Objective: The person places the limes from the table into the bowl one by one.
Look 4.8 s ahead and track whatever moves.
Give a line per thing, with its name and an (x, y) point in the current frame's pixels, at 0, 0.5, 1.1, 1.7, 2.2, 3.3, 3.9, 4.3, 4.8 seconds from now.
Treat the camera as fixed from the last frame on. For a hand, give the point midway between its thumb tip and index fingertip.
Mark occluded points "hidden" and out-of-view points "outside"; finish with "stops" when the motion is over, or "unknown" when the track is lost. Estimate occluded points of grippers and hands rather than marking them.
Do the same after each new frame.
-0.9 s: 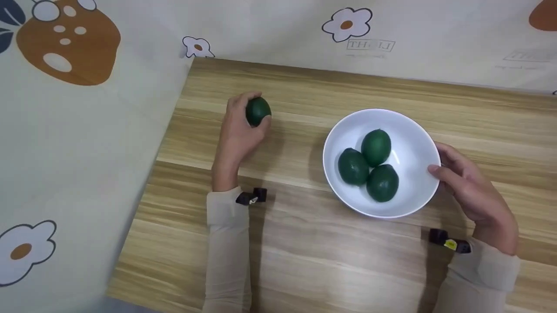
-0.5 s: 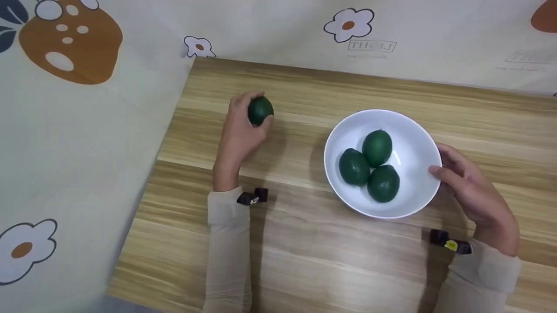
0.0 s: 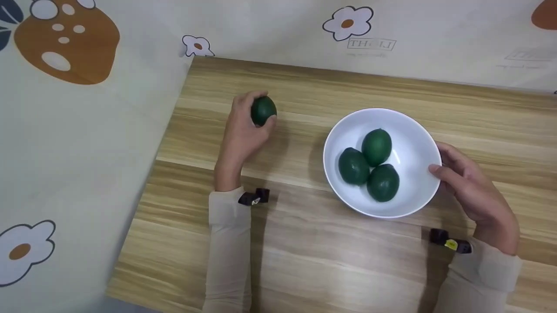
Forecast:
dark green lime: (264, 111) (286, 118) (282, 114) (283, 113) (287, 112) (297, 115) (302, 117) (311, 120) (320, 125)
left hand: (269, 109) (290, 115) (287, 112) (289, 110) (291, 109) (299, 112) (303, 114) (314, 118) (324, 122)

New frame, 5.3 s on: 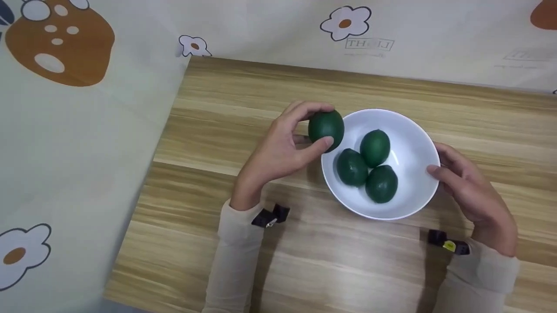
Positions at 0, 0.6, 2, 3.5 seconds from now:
dark green lime: (326, 130) (338, 135) (349, 144) (349, 145)
left hand: (330, 129) (342, 136) (358, 145) (356, 154)

